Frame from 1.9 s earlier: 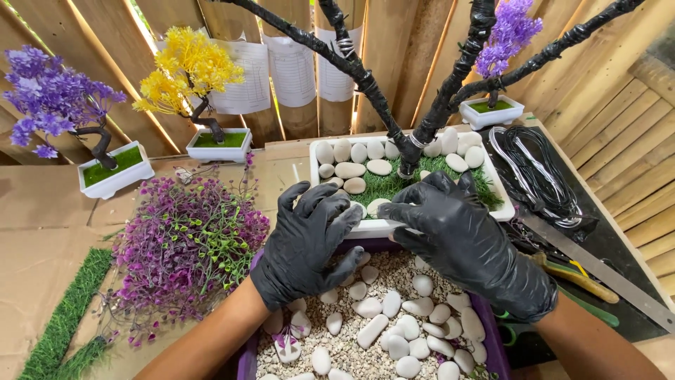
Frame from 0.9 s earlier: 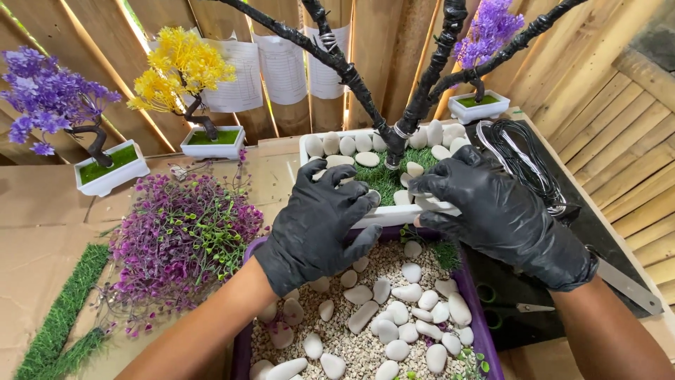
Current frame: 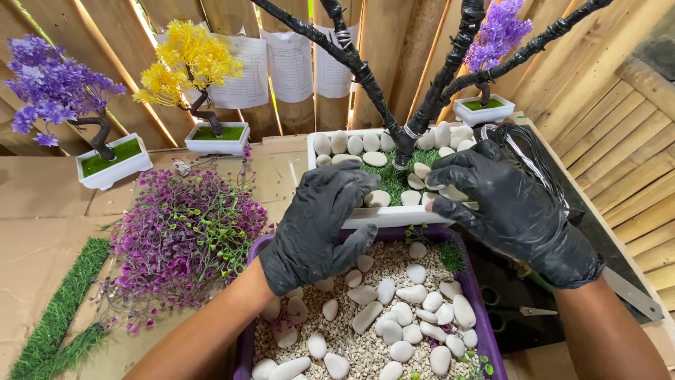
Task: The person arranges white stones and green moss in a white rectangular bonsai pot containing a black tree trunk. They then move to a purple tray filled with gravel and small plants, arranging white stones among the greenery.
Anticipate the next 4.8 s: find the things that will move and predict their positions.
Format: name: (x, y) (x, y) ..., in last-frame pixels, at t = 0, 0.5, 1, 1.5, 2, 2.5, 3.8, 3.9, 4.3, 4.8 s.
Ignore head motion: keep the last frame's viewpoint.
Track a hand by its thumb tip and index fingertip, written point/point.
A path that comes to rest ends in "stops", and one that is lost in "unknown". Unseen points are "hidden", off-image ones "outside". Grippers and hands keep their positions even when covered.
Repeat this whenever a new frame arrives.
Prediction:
small white stone: (416, 182) (413, 181) (372, 186) (358, 188) (359, 185) (360, 182) hidden hidden hidden hidden
left hand: (374, 224)/(376, 185) (363, 225)/(360, 176) (356, 224)/(351, 180) (358, 225)/(352, 178) (360, 222)/(349, 181) (357, 216)/(344, 176) (367, 227)/(366, 187) (373, 229)/(370, 190) (367, 220)/(363, 193) (364, 223)/(364, 186)
right hand: (429, 203)/(430, 176) (413, 183)/(419, 168) (379, 181)/(378, 173) (374, 188)/(377, 188) (370, 192)/(371, 185) (371, 179)/(367, 174) (387, 176)/(388, 171) (400, 187)/(400, 178) (435, 185)/(424, 177) (406, 191)/(414, 184)

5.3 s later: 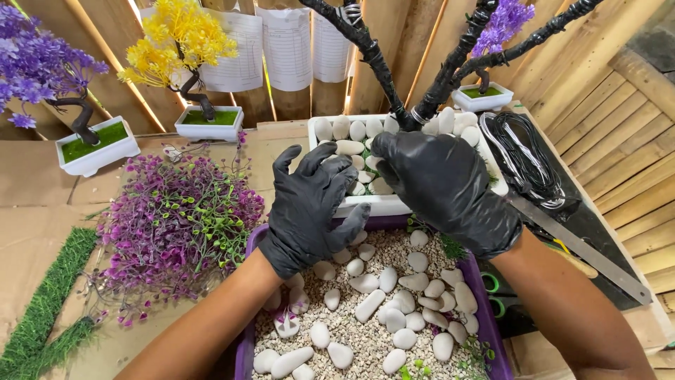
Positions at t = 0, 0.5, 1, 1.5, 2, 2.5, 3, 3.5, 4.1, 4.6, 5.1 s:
oval white stone: (428, 157) (428, 157) (428, 157) (428, 157) (428, 157) (428, 157) (428, 157) (424, 157) (402, 172) (387, 168) (388, 170)
left hand: (366, 206)/(359, 164) (371, 198)/(362, 158) (371, 207)/(363, 161) (373, 203)/(357, 158) (369, 209)/(360, 158) (397, 210)/(390, 155) (397, 215)/(399, 149) (380, 232)/(389, 153) (375, 234)/(386, 166) (381, 233)/(386, 161) (381, 235)/(388, 168)
right hand: (388, 165)/(383, 155) (387, 158)/(400, 148) (371, 163)/(390, 157) (375, 168)/(384, 156) (391, 146)/(400, 138) (451, 155)/(455, 138) (427, 160)/(438, 160) (416, 161)/(432, 149) (407, 167)/(406, 163) (391, 170)/(387, 159) (386, 166)/(390, 158)

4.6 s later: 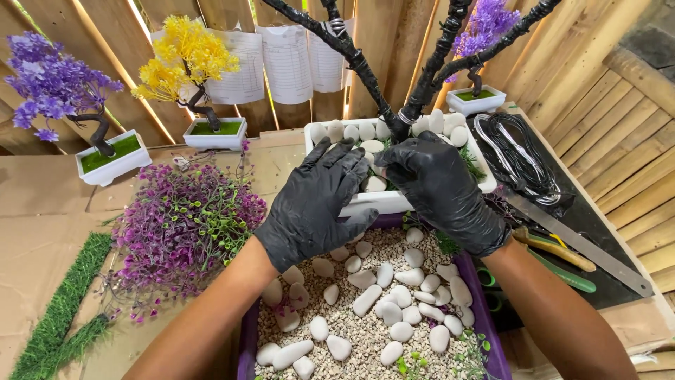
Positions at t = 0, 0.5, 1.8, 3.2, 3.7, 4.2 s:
left hand: (374, 229)/(376, 161) (374, 231)/(378, 167) (376, 224)/(381, 158) (383, 212)/(389, 169) (385, 215)/(385, 168) (392, 195)/(386, 146)
right hand: (380, 168)/(376, 158) (375, 164)/(378, 157) (407, 165)/(399, 159) (398, 163)/(399, 157) (398, 167)/(400, 170) (398, 164)/(398, 166)

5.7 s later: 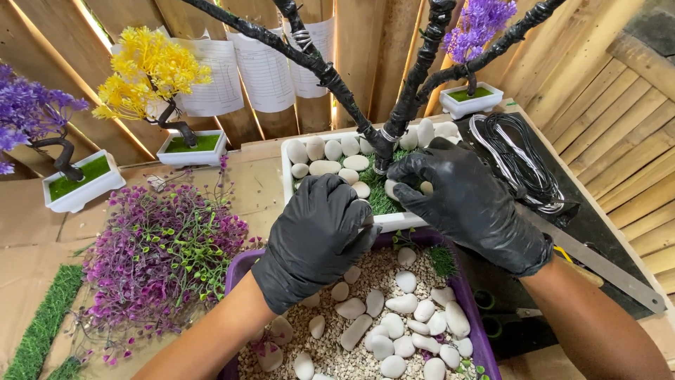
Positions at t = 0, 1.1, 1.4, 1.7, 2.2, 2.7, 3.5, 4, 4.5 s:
smooth white stone: (392, 190) (386, 206) (384, 206) (381, 205) hidden hidden hidden hidden hidden
triangular white stone: hidden hidden hidden hidden (417, 205) (411, 204) (384, 205) stops
left hand: (384, 212)/(359, 216) (391, 221)/(360, 211) (389, 221)/(366, 203) (381, 227)/(368, 210) (384, 241)/(373, 205) (386, 255)/(391, 204) (373, 223)/(361, 217) (376, 228)/(376, 207) (377, 236)/(378, 201)
right hand: (387, 181)/(390, 174) (387, 183)/(384, 176) (387, 191)/(383, 189) (380, 196)/(377, 194) (415, 180)/(422, 174) (413, 196)/(418, 193) (388, 198)/(381, 189) (388, 201)/(385, 201) (395, 173)/(409, 162)

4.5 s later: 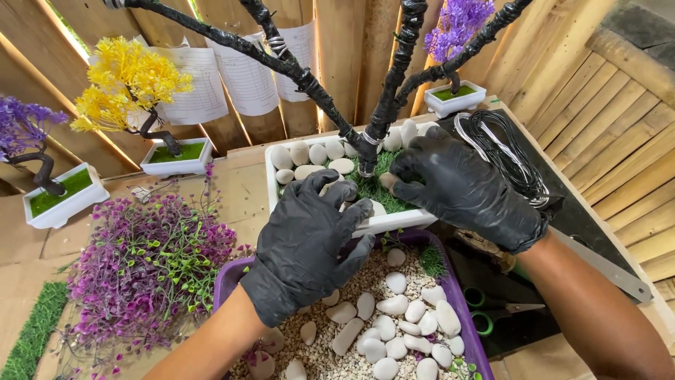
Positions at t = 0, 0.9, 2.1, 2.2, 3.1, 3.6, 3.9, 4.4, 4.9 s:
egg-shaped white stone: (388, 180) (365, 188) stops
large oblong white stone: hidden hidden hidden hidden (419, 193) (416, 192) (435, 154) stops
left hand: (364, 239)/(364, 205) (366, 236)/(355, 202) (361, 231)/(350, 216) (362, 233)/(353, 206) (363, 217)/(356, 182) (355, 214)/(349, 183) (306, 187)/(318, 164) (265, 153)/(273, 139) (269, 149)/(271, 138)
right hand: (380, 175)/(394, 164) (370, 181)/(376, 178) (398, 184)/(362, 187) (405, 180)/(370, 179) (425, 196)/(420, 180) (426, 190)/(413, 175) (434, 162)/(442, 152) (426, 179)/(427, 166) (417, 179)/(419, 145)

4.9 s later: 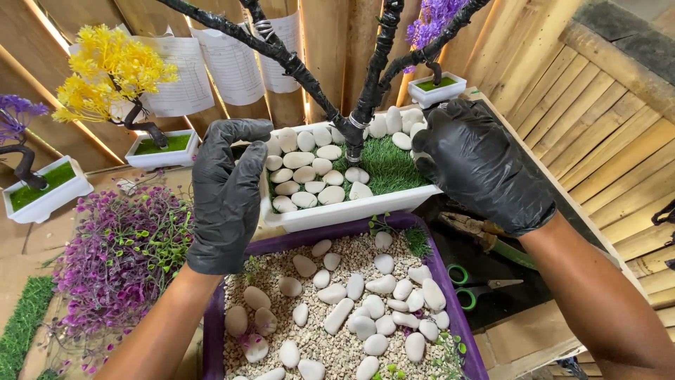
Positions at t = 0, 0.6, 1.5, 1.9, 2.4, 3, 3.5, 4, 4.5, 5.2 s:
large oblong white stone: (419, 133) (419, 134) (422, 154) (423, 163) stops
rounded white stone: (381, 285) (381, 285) (381, 285) (376, 283) (370, 280) (362, 277) (394, 215) (397, 187) stops
left hand: (259, 130)/(260, 120) (298, 151)/(293, 129) (350, 230)/(330, 177) (335, 221)/(326, 183) (330, 292)/(316, 285) (316, 285)/(302, 279) (310, 283)/(307, 278) (308, 278)/(290, 296) (341, 323)/(322, 312) (324, 305)/(315, 305)
right hand: (403, 160)/(405, 129) (410, 160)/(414, 137) (405, 155)/(393, 143) (353, 286)/(359, 302) (358, 290)/(348, 282) (375, 276)/(353, 264) (393, 213)/(403, 206) (394, 173)/(405, 176) (397, 281)/(377, 276) (362, 294)/(412, 334)

